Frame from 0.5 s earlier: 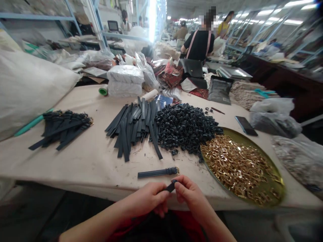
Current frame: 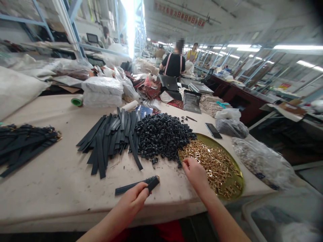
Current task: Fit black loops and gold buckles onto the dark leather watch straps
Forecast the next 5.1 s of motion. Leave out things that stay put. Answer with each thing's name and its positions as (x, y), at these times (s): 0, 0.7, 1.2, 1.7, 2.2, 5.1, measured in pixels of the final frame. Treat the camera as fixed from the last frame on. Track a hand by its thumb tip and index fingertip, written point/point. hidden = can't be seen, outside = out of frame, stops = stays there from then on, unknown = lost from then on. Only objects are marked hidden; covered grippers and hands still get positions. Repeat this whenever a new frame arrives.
gold buckle: hidden (169, 173) (156, 185) (151, 187) (146, 189) (158, 178)
left hand: (150, 190)/(150, 197) (159, 184)/(158, 186) (155, 184)/(154, 189) unknown
right hand: (182, 164)/(182, 165) (169, 173)/(170, 178) (155, 186)/(156, 184) unknown

